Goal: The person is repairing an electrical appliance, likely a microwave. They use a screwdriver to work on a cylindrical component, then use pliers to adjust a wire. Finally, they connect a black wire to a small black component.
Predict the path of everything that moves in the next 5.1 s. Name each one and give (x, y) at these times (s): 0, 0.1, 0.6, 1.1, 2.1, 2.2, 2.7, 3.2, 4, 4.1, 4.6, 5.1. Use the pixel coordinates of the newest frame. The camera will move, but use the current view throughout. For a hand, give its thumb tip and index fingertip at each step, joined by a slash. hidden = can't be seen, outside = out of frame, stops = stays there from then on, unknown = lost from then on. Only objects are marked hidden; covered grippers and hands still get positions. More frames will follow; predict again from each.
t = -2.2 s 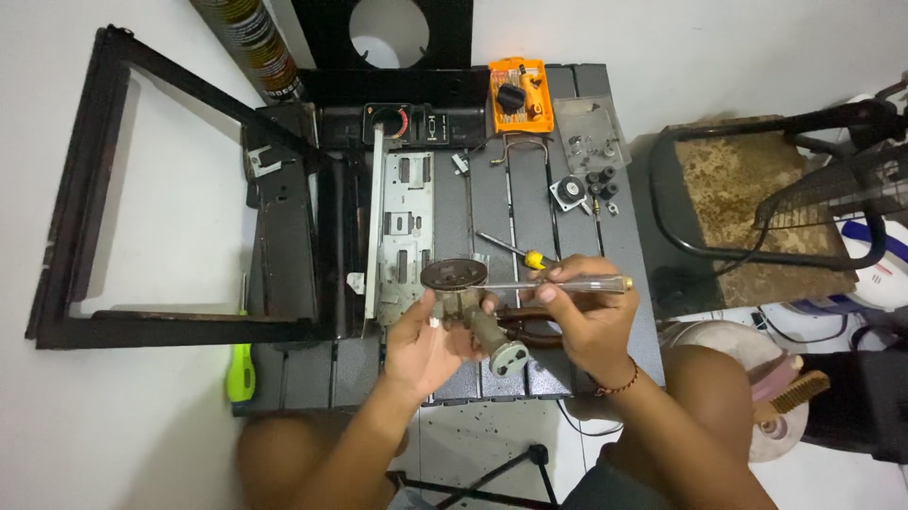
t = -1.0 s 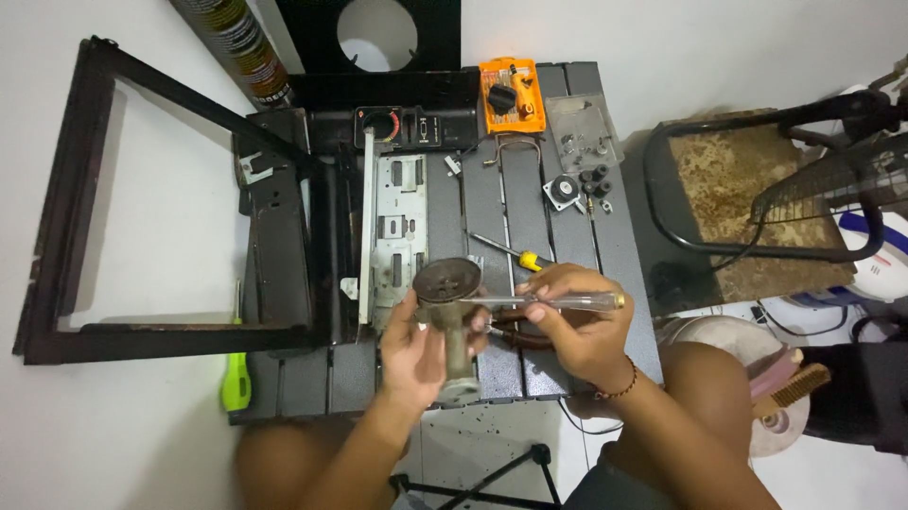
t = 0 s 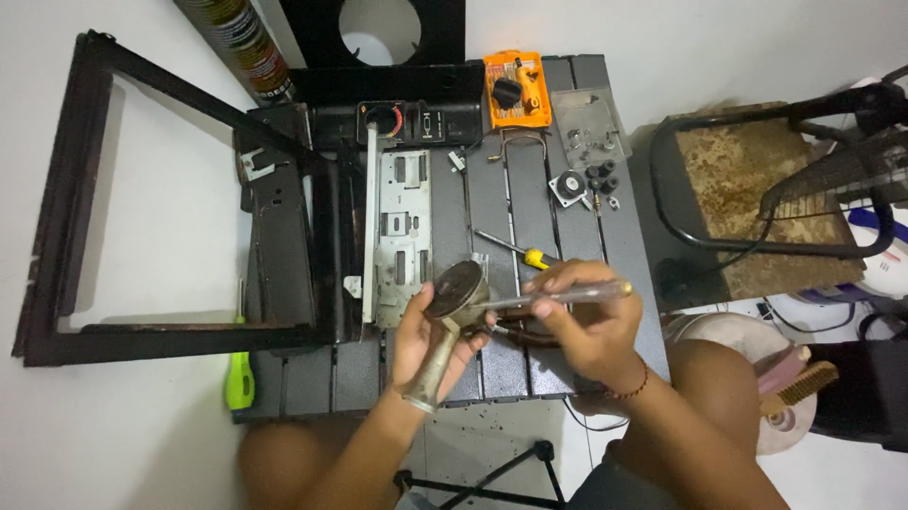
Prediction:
metal gas stove burner with tube: (450, 315) (451, 314) (453, 323) (453, 324) (455, 322) (459, 322) (498, 329) (500, 336) (452, 336) (457, 335) (457, 327) (463, 338)
clear-handled tester screwdriver: (560, 296) (567, 292) (557, 292) (567, 311) (530, 289) (520, 293) (525, 313) (545, 320) (571, 276) (582, 273) (557, 270) (554, 279)
left hand: (430, 280)/(477, 283) (428, 278)/(476, 283) (441, 283)/(489, 293) (444, 282)/(492, 292) (439, 286)/(479, 290) (440, 292)/(477, 293) (481, 317)/(491, 292) (511, 359)/(510, 277) (501, 358)/(472, 304) (505, 357)/(478, 302) (498, 345)/(475, 296) (501, 358)/(486, 311)
right hand: (535, 298)/(548, 290) (542, 291)/(556, 284) (536, 292)/(548, 284) (543, 307)/(562, 306) (523, 289)/(527, 277) (520, 284)/(521, 279) (517, 310)/(514, 305) (551, 315)/(538, 308) (578, 266)/(573, 255) (586, 268)/(585, 251) (550, 274)/(560, 250) (544, 281)/(555, 258)

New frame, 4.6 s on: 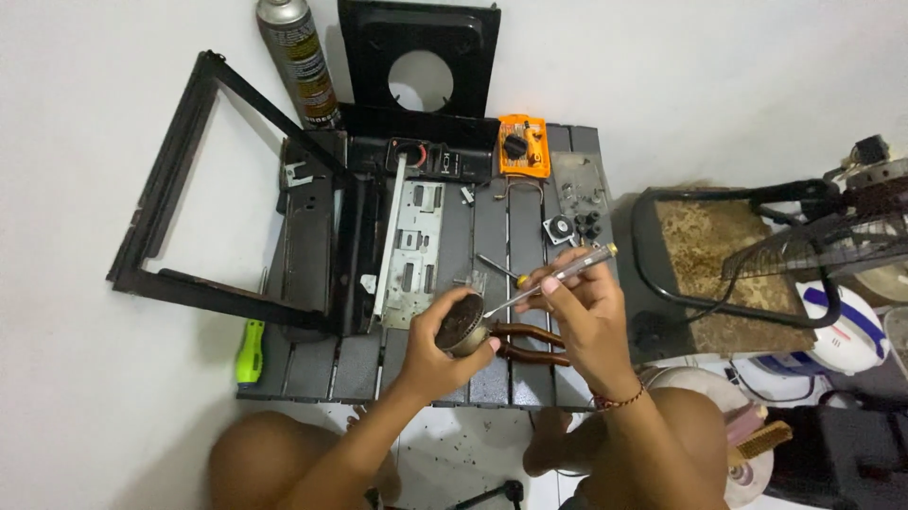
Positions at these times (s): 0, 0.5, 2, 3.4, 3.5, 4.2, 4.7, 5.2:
clear-handled tester screwdriver: (553, 279) (551, 284) (560, 294) (564, 300) (564, 303) (565, 307) (575, 284) (581, 266)
left hand: (497, 343)/(481, 299) (499, 354)/(489, 313) (488, 344)/(482, 305) (494, 349)/(491, 312) (494, 348)/(489, 313) (493, 349)/(489, 310) (485, 341)/(472, 309) (495, 332)/(468, 280)
right hand: (548, 280)/(557, 264) (544, 284)/(553, 269) (544, 302)/(550, 291) (540, 311)/(542, 304) (534, 317)/(534, 307) (533, 318)/(535, 308) (554, 297)/(549, 283) (572, 262)/(570, 254)

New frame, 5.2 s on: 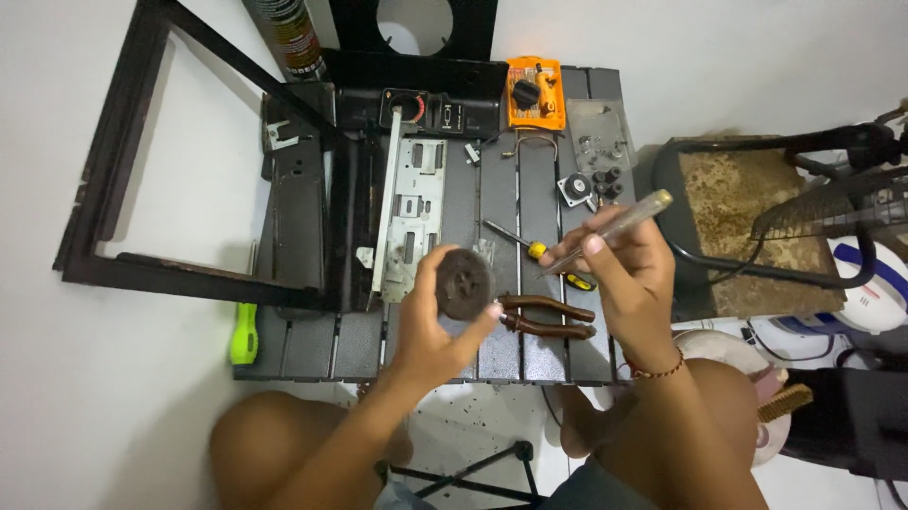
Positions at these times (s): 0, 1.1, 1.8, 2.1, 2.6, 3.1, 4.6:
metal gas stove burner with tube: (463, 285) (475, 315) (478, 324) (477, 324) (484, 331) (480, 325) (482, 356)
clear-handled tester screwdriver: (602, 237) (586, 299) (595, 293) (593, 286) (611, 272) (617, 252) (597, 315)
left hand: (502, 312)/(471, 254) (511, 340)/(498, 293) (512, 351)/(503, 302) (510, 351)/(502, 304) (526, 363)/(512, 306) (511, 354)/(504, 297) (511, 383)/(510, 328)
right hand: (591, 233)/(588, 222) (550, 309)/(560, 294) (564, 301)/(580, 286) (562, 293)/(576, 277) (605, 274)/(594, 253) (589, 267)/(584, 249) (571, 329)/(567, 313)

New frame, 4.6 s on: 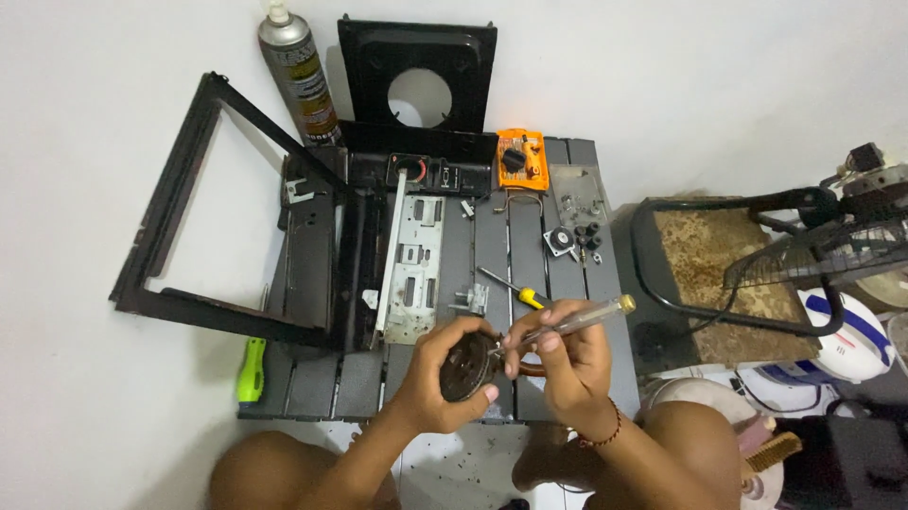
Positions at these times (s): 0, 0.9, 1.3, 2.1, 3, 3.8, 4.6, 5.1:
metal gas stove burner with tube: (470, 366) (467, 364) (460, 353) (454, 331) (463, 339) (460, 347) (473, 352) (468, 351)
clear-handled tester screwdriver: (567, 326) (562, 322) (600, 298) (611, 282) (522, 347) (523, 362) (543, 370) (546, 383)
left hand: (495, 389)/(495, 342) (491, 393)/(490, 333) (469, 377)/(484, 330) (428, 327)/(476, 308) (439, 313)/(477, 305) (442, 315)/(476, 314) (462, 319)/(491, 321) (457, 322)/(485, 325)
right hand: (546, 338)/(543, 326) (549, 327)/(548, 320) (586, 301)/(578, 293) (597, 280)/(590, 276) (498, 350)/(505, 350) (500, 358)/(488, 358) (518, 373)/(511, 374) (517, 376)/(510, 382)

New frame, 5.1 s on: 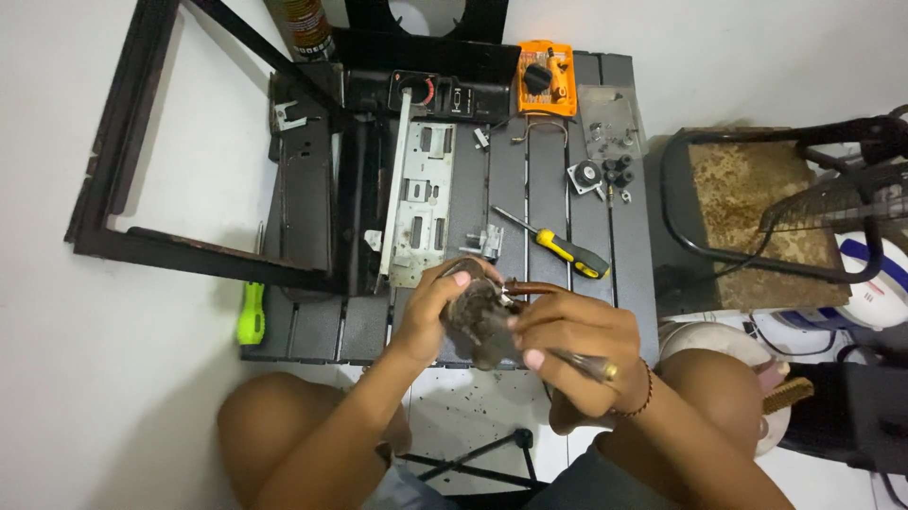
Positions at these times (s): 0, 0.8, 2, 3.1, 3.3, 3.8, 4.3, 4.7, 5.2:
metal gas stove burner with tube: (475, 310) (471, 308) (479, 316) (457, 289) (465, 298) (448, 292) (441, 309) (453, 303) (495, 306)
clear-handled tester screwdriver: (565, 356) (544, 335) (552, 337) (558, 227) stops
brown-handled pliers: (525, 292) (525, 292) (525, 292) (525, 292) (525, 292) (533, 305) (548, 302) (512, 278) (511, 270)
left hand: (463, 279)/(494, 281) (461, 274)/(492, 271) (482, 288)/(506, 286) (413, 250)/(473, 255) (430, 257)/(485, 268) (403, 241)/(481, 263) (396, 264)/(459, 284) (426, 252)/(470, 263) (481, 262)/(503, 269)
right hand: (532, 348)/(522, 352) (516, 341)/(505, 344) (523, 342)/(518, 348) (561, 238)/(560, 228) (558, 235)/(556, 225) (536, 336)/(529, 289) (564, 332)/(547, 295) (542, 328)/(526, 288) (541, 322)/(509, 288)

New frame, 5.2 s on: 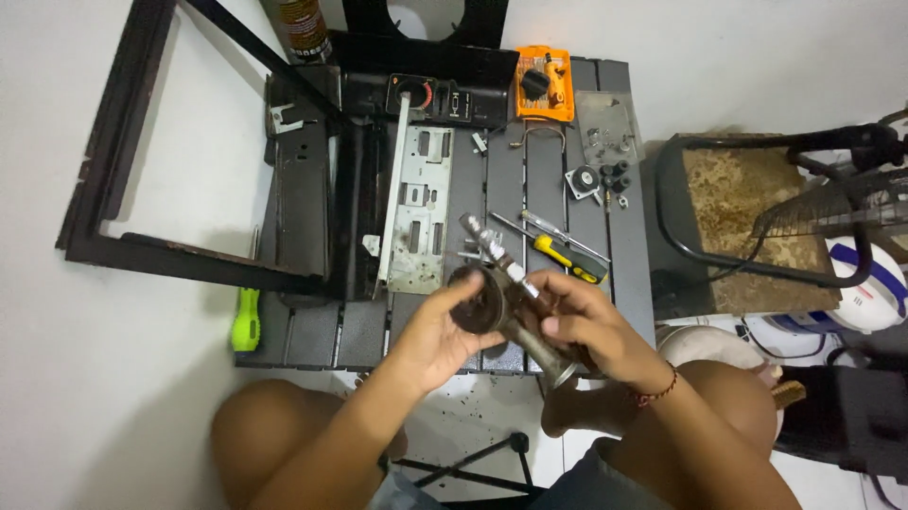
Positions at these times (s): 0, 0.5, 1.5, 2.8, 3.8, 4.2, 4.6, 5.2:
metal gas stove burner with tube: (495, 312) (451, 284) (453, 283) (448, 278) (449, 281) (450, 282) (455, 289) (453, 288)
brown-handled pliers: (522, 280) (580, 255) (484, 305) (481, 312) (484, 312) (490, 312) (499, 305) (486, 310)
left hand: (482, 268)/(503, 274) (403, 238)/(463, 247) (405, 242)/(447, 249) (405, 237)/(439, 238) (410, 242)/(439, 250) (411, 247)/(436, 255) (416, 250)/(447, 256) (418, 249)/(450, 271)
right hand: (543, 328)/(510, 294) (591, 288)/(563, 239) (511, 345)/(489, 289) (508, 347)/(490, 292) (510, 344)/(491, 296) (517, 348)/(488, 295) (530, 344)/(500, 296) (528, 343)/(494, 298)

